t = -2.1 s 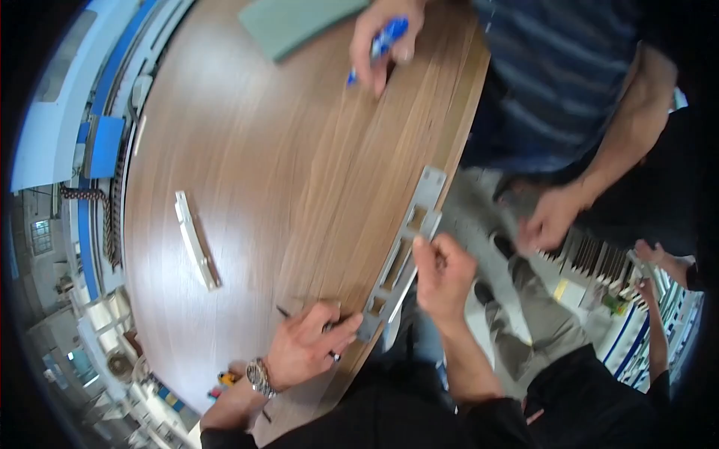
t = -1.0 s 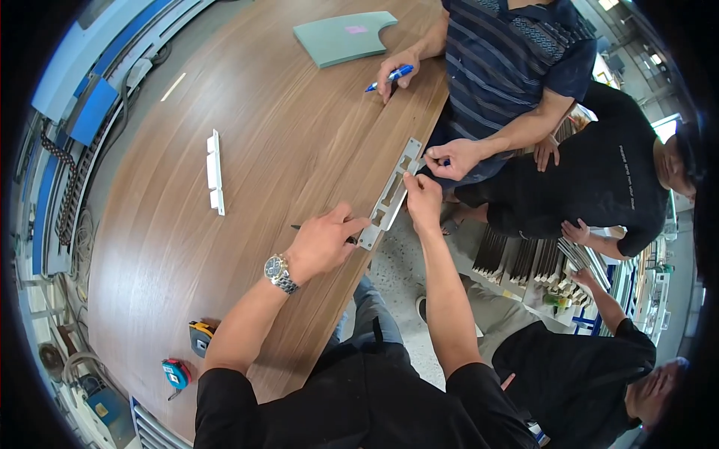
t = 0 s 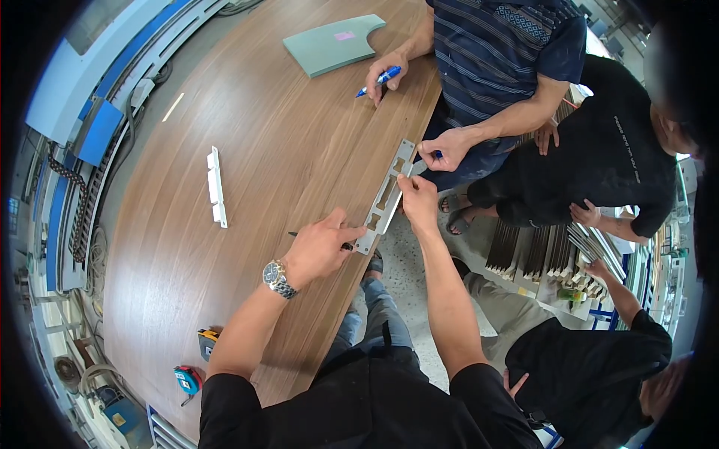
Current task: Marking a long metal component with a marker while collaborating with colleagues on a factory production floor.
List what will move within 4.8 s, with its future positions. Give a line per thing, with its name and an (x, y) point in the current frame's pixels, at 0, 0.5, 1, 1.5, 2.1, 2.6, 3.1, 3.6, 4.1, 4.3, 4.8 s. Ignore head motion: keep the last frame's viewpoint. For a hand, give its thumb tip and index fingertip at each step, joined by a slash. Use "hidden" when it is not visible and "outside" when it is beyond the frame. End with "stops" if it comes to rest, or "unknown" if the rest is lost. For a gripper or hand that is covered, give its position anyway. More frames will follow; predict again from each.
right hand: (400, 175)/(404, 194) (401, 173)/(403, 192) (400, 174)/(403, 194) (401, 174)/(402, 193) (396, 173)/(398, 194) (399, 175)/(405, 193) (400, 174)/(407, 193) (404, 174)/(406, 193) (399, 178)/(404, 197) (399, 179)/(404, 200) (393, 189)/(405, 209)

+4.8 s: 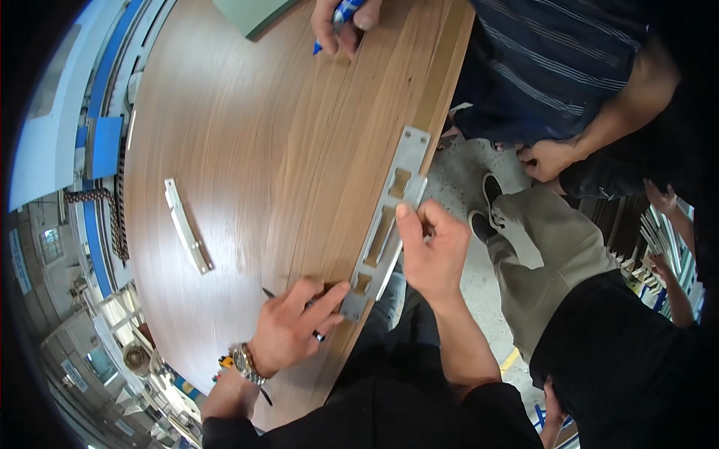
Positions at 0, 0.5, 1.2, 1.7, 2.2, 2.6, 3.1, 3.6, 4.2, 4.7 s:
long slotted metal strike plate: (382, 232) (380, 245) (378, 251) (383, 225) (385, 222) (386, 221) (383, 220) (384, 223) (386, 227) (385, 238)
black marker pen: (292, 314) (289, 318) (289, 320) (292, 307) (298, 300) (297, 301) (296, 300) (298, 302) (296, 306) (293, 314)
left hand: (333, 319)/(345, 289) (332, 331)/(344, 301) (330, 335)/(342, 303) (336, 313)/(346, 281) (338, 305)/(352, 277) (337, 307)/(350, 277) (335, 305)/(348, 275) (337, 307)/(349, 277) (337, 311)/(349, 283) (331, 324)/(346, 294)
right hand: (400, 206)/(422, 237) (397, 219)/(420, 248) (397, 222)/(421, 249) (406, 191)/(425, 226) (410, 181)/(423, 213) (409, 182)/(421, 212) (406, 183)/(421, 214) (409, 183)/(422, 215) (408, 195)/(424, 226) (402, 213)/(425, 241)

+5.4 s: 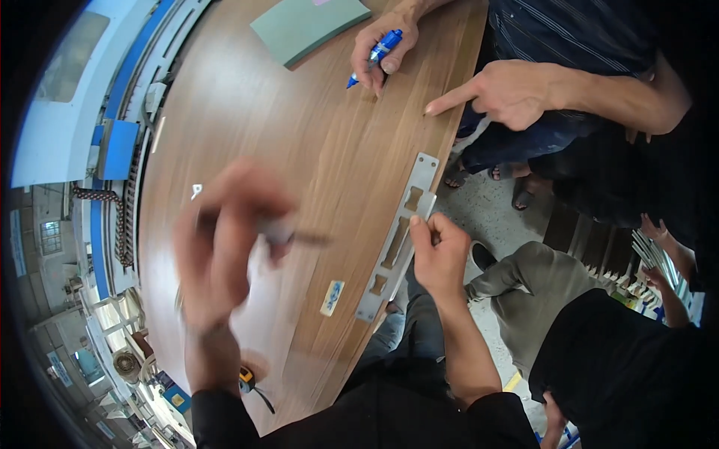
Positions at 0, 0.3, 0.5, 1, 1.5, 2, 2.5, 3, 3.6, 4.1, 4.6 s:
black marker pen: (270, 231) (328, 187) (323, 196) (360, 238) (371, 225) (378, 233) (375, 225) (356, 212) (382, 223) (358, 259) (359, 261)
left hand: (239, 193)/(280, 215) (309, 163)/(323, 172) (338, 199)/(344, 192) (385, 239)/(384, 227) (391, 231)/(390, 218) (398, 236)/(400, 222) (397, 230)/(396, 221) (379, 218)/(379, 213) (399, 230)/(395, 222) (377, 266)/(375, 264) (379, 269)/(374, 268)
right hand: (415, 217)/(431, 245) (407, 212)/(422, 237) (409, 211)/(423, 234) (408, 210)/(419, 232) (406, 209)/(417, 230) (409, 209)/(417, 229) (410, 207)/(414, 230) (410, 208)/(416, 230) (411, 208)/(419, 230) stops

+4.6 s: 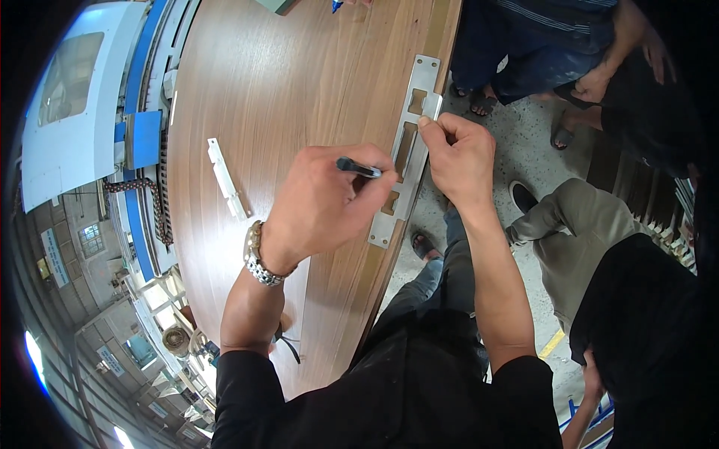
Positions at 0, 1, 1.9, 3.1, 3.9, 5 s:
black marker pen: (365, 171) (356, 124) (351, 141) (416, 197) (408, 195) (363, 184)
left hand: (389, 178)/(383, 178) (377, 115)/(379, 119) (377, 137)/(378, 145) (406, 208)/(421, 172) (397, 190)/(418, 154) (395, 179)/(393, 166)

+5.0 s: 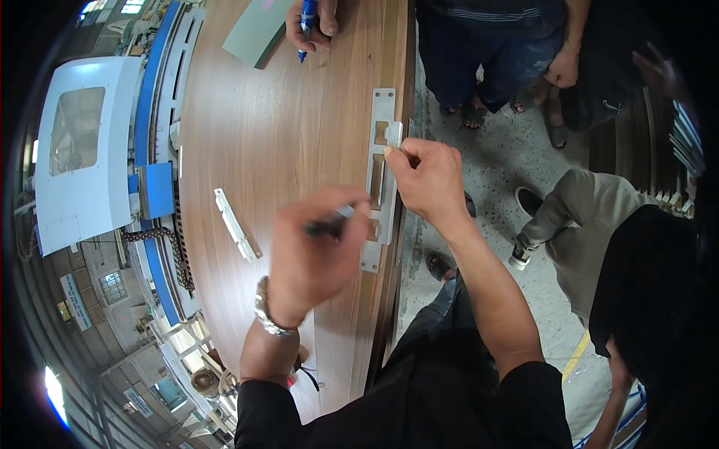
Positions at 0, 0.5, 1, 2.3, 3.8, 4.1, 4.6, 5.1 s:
black marker pen: (337, 218) (334, 130) (354, 129) (339, 127) (349, 119) (354, 117) (373, 123) (350, 123)
left hand: (365, 209)/(363, 197) (355, 122)/(359, 119) (375, 125)/(372, 121) (362, 125)/(363, 131) (366, 130)/(359, 135) (370, 131)/(363, 135) (379, 126)/(373, 126) (371, 124)/(369, 119)

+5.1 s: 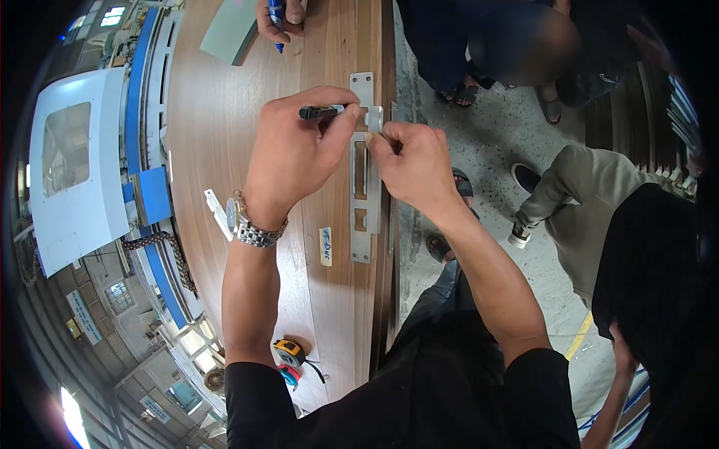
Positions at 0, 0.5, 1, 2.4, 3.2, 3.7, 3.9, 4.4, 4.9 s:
black marker pen: (330, 111) (309, 122) (301, 244) (315, 235) (313, 232) (327, 246) (329, 247) (357, 252) (384, 256)
left hand: (352, 110)/(350, 106) (328, 115)/(337, 113) (327, 239)/(324, 226) (340, 232)/(344, 227) (342, 227)/(342, 220) (347, 232)/(348, 223) (349, 232)/(350, 223) (371, 230)/(368, 228) (361, 256)/(371, 250)

